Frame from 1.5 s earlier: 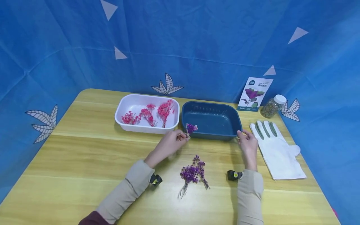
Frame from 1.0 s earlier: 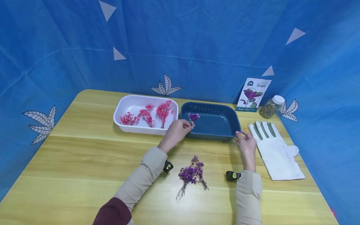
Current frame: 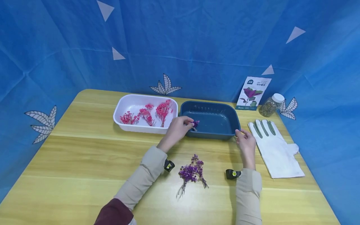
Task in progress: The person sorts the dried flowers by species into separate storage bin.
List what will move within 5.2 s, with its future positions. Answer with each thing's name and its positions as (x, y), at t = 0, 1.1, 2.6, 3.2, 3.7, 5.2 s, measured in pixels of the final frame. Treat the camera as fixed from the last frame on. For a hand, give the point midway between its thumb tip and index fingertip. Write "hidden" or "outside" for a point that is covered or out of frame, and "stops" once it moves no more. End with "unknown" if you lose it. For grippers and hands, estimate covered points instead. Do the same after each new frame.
dense purple dried flower bunch: (188, 174) (188, 174) (188, 175) (192, 177) (191, 167) (197, 112)
left hand: (195, 123) (191, 167) (186, 186) (184, 185) (185, 175) (196, 122)

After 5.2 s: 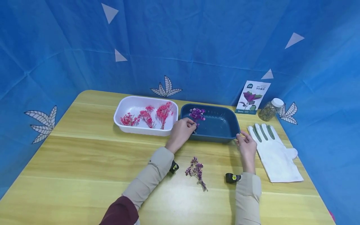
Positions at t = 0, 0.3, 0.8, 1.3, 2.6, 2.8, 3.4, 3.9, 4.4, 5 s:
dense purple dried flower bunch: (197, 115) (200, 127) (202, 129) stops
sparse purple dried flower sprig: (197, 171) (197, 171) (197, 171) (197, 171) (197, 171) (197, 171) (199, 172) (198, 172) (200, 171) (198, 152)
left hand: (196, 124) (197, 122) (197, 123) (195, 126) (204, 168) (204, 172) (202, 176) (201, 175) (204, 172) (202, 152)

